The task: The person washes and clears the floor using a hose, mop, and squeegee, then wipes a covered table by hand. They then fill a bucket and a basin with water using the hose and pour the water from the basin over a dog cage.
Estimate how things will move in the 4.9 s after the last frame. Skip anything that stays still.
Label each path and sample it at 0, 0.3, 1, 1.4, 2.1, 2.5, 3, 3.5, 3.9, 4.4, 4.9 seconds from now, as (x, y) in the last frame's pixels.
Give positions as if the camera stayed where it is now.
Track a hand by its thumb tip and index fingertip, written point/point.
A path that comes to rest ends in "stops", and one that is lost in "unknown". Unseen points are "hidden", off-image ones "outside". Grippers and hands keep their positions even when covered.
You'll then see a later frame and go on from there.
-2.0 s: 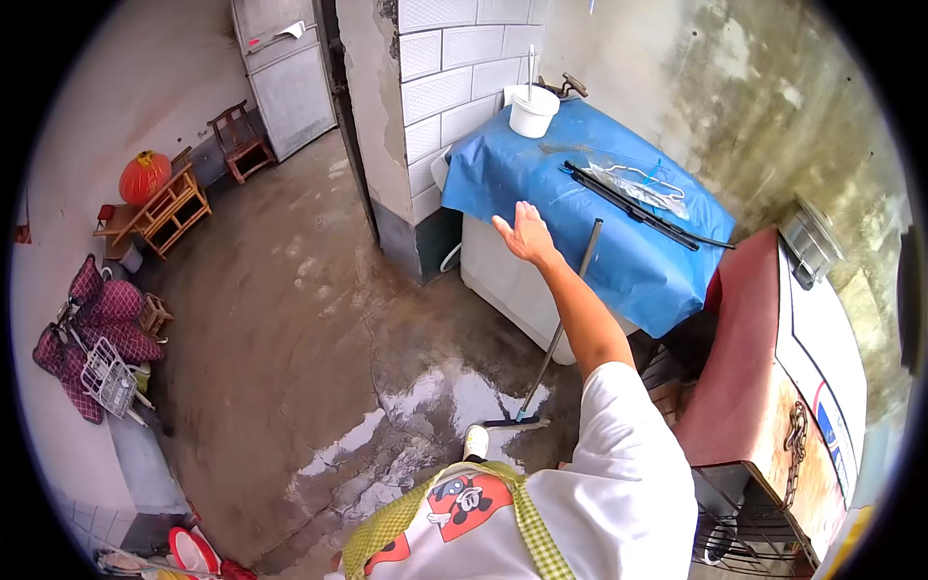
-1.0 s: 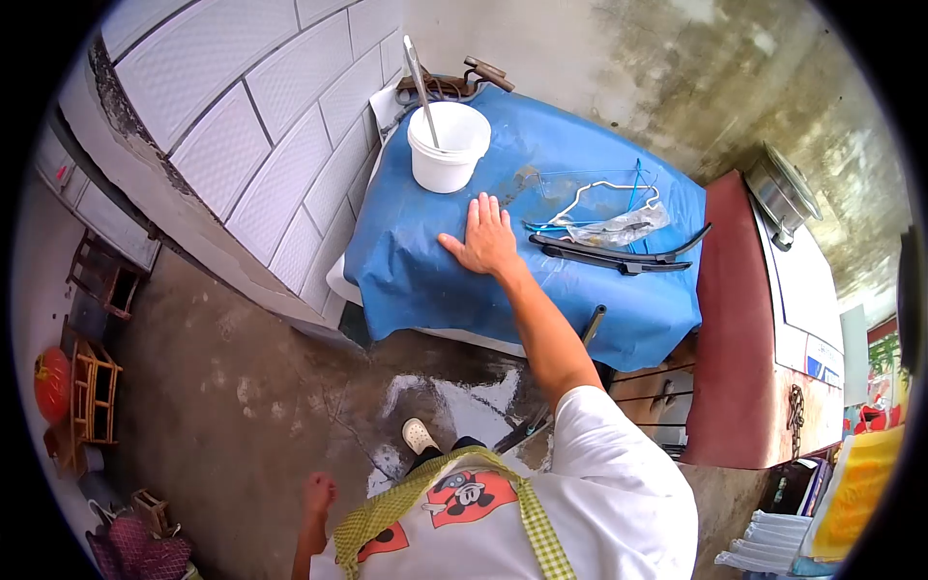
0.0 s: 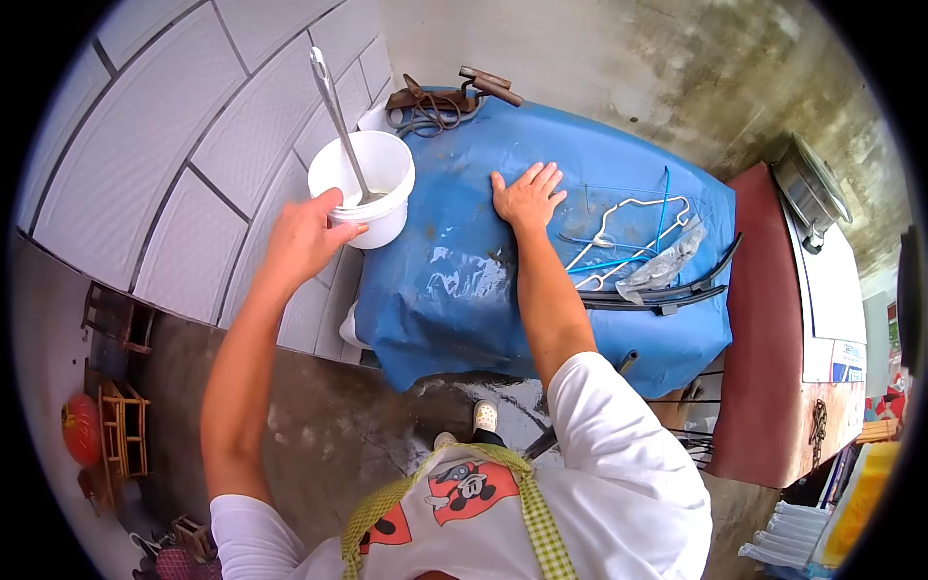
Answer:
small white plastic bucket with metal ladle: (364, 188) (349, 188) (324, 200) (361, 192) (448, 176) stops
bundle of black wiper blades, hangers and plastic wrap: (648, 275) (648, 275) (648, 275) (648, 275) (648, 275) (648, 275) (648, 275) (648, 275) (675, 279) (666, 270) (701, 128)
left hand: (359, 227)/(335, 217) (345, 231)/(321, 221) (318, 237)/(295, 235) (357, 232)/(331, 227) (448, 211)/(423, 199) (438, 212)/(430, 161) (390, 272)/(374, 240) (582, 293)/(591, 263) (677, 326)/(692, 264) (653, 294)/(673, 256) (706, 159)/(720, 113)
right hand: (495, 172)/(538, 161) (428, 232)/(452, 195) (408, 207)/(421, 174) (494, 194)/(537, 177) (539, 192)/(586, 196) (559, 194)/(597, 196) (519, 233)/(561, 216) (589, 323)/(596, 308) (687, 363)/(691, 357) (672, 325)/(697, 318) (659, 208)/(676, 192)

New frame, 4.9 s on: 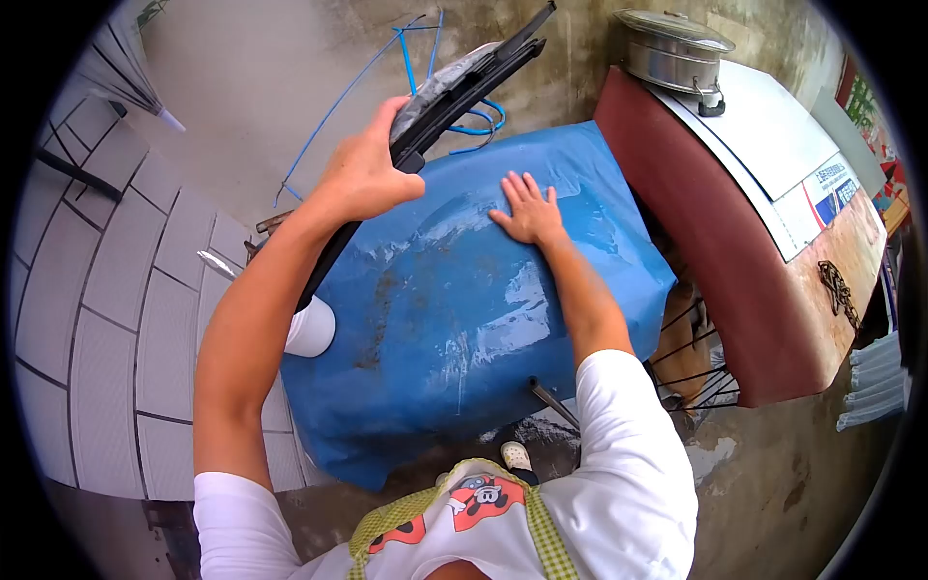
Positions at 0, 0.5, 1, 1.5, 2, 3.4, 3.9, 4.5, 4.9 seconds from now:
bundle of black wiper blades, hangers and plastic wrap: (410, 138) (369, 132) (400, 166) (493, 263) (453, 294) hidden hidden hidden hidden
left hand: (409, 179)/(405, 107) (356, 184)/(349, 117) (388, 226)/(380, 164) (497, 295)/(503, 237) (475, 389)/(467, 355) outside (690, 550)/(692, 546) outside outside
right hand: (496, 212)/(509, 180) (373, 242)/(362, 208) (557, 162)/(593, 153) (630, 262)/(648, 271) (361, 233)/(354, 199) (403, 547)/(388, 537) outside outside outside

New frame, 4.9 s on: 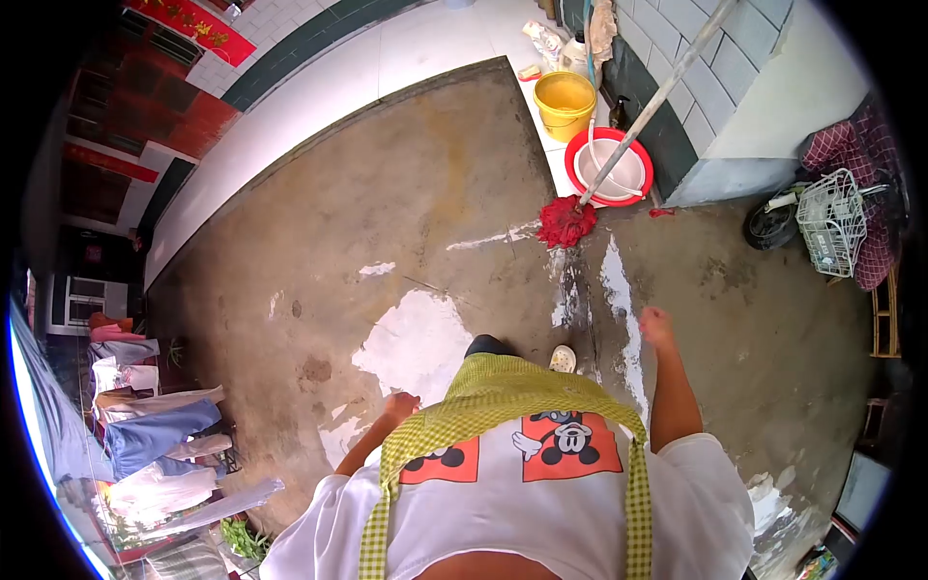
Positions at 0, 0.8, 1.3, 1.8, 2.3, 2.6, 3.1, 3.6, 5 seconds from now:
blue and translucent white water hose: (592, 130) (592, 130) (592, 130) (591, 129) (560, 74) (521, 68) (527, 69) (517, 62) (512, 57)
left hand: (419, 405)/(412, 404) (471, 55)/(468, 59) (496, 85)/(496, 84) (515, 54)/(517, 54) outside outside outside outside outside
right hand: (643, 309)/(641, 310) (543, 267)/(537, 272) (588, 144)/(583, 151) (610, 173)/(606, 178) (596, 105)/(597, 112) (551, 80)/(547, 83) (532, 76)/(528, 83) (524, 69)/(520, 72) (522, 64)/(517, 65)

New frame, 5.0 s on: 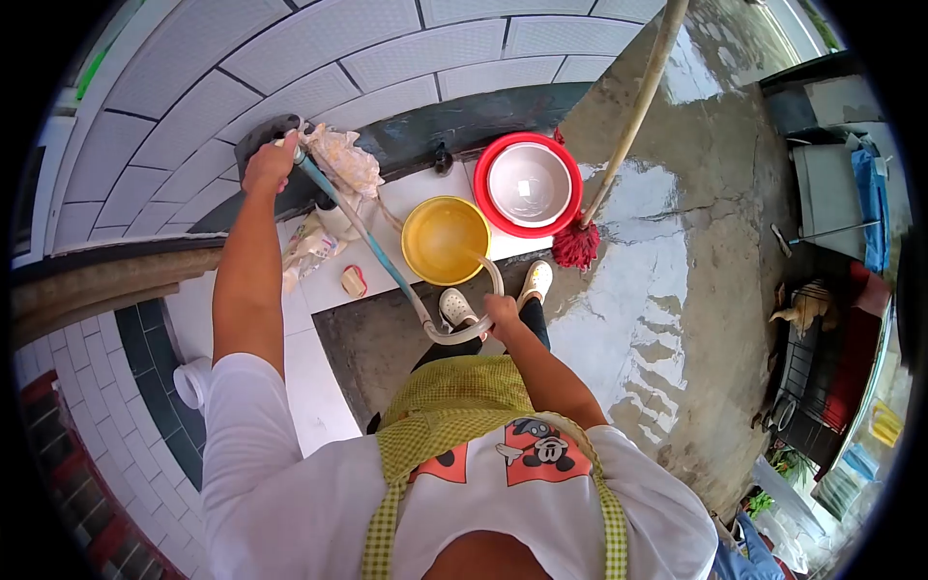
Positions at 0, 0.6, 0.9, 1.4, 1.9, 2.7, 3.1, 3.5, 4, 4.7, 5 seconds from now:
left hand: (297, 133)/(286, 168) (296, 159)/(292, 131) (294, 155)/(279, 145) (296, 153)/(280, 148) (294, 154)/(282, 149) (294, 154)/(283, 149) (295, 153)/(287, 146) (292, 156)/(286, 144) (298, 149)/(279, 150) stops
right hand: (484, 297)/(484, 304) (488, 298)/(491, 306) (482, 303)/(479, 310) (488, 302)/(485, 310) (496, 298)/(496, 307) (497, 296)/(498, 300) stops

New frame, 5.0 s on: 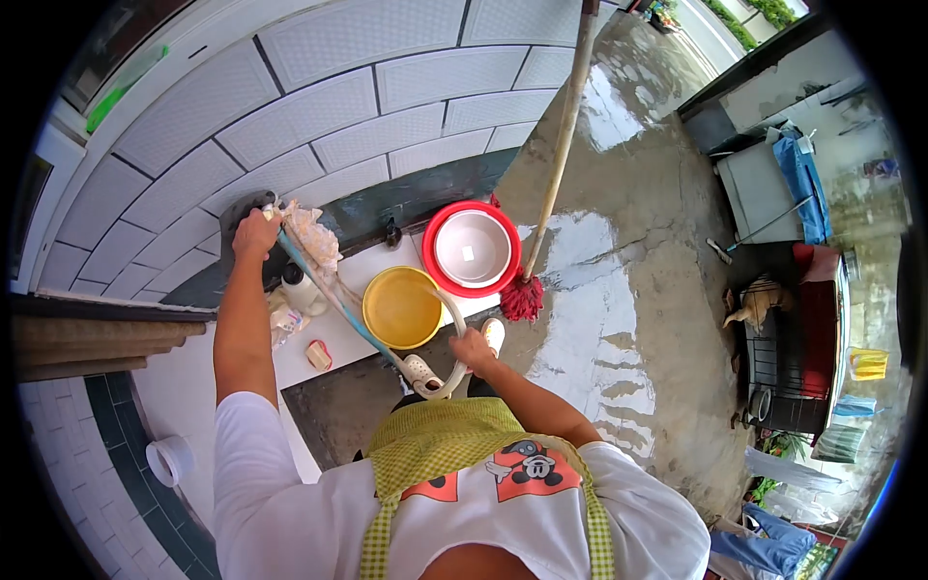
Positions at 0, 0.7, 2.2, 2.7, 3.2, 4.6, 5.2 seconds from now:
blue and translucent white water hose: (397, 361) (407, 360) (420, 354) (435, 356) (401, 353) (422, 278) (398, 274)
left hand: (279, 216)/(262, 224) (275, 225)/(263, 217) (277, 216)/(260, 211) (272, 211)/(260, 211) (281, 218)/(262, 220) (368, 344)/(344, 344) (406, 347)/(398, 347)
right hand: (452, 338)/(462, 343) (456, 337)/(461, 346) (461, 335)/(466, 341) (466, 335)/(466, 340) (458, 340)/(460, 342) (499, 242)/(503, 254) (446, 268)/(451, 273)

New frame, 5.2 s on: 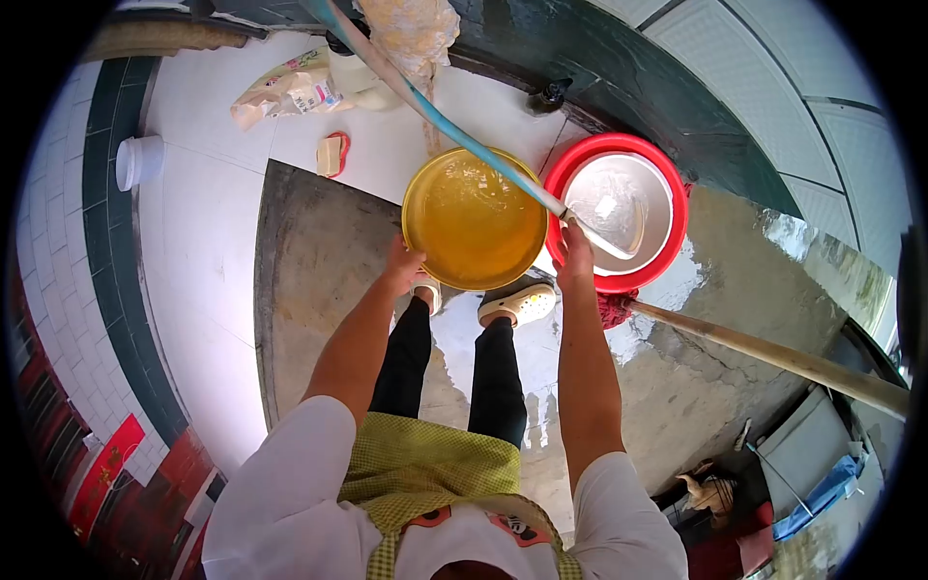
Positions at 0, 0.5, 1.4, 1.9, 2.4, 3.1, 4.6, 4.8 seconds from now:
yellow plastic bucket: (476, 219) (469, 290) (587, 549) outside outside (732, 576) (814, 538) (814, 539)
left hand: (425, 253)/(417, 241) (420, 314)/(410, 292) outside/(589, 577) outside/(678, 574) outside (751, 561)/(746, 557) (825, 521)/(822, 524) (823, 523)/(820, 526)
right hand: (572, 221)/(569, 225) (545, 319)/(555, 319) (599, 532)/(598, 519) outside outside outside (809, 555)/(807, 554) (806, 558)/(804, 557)

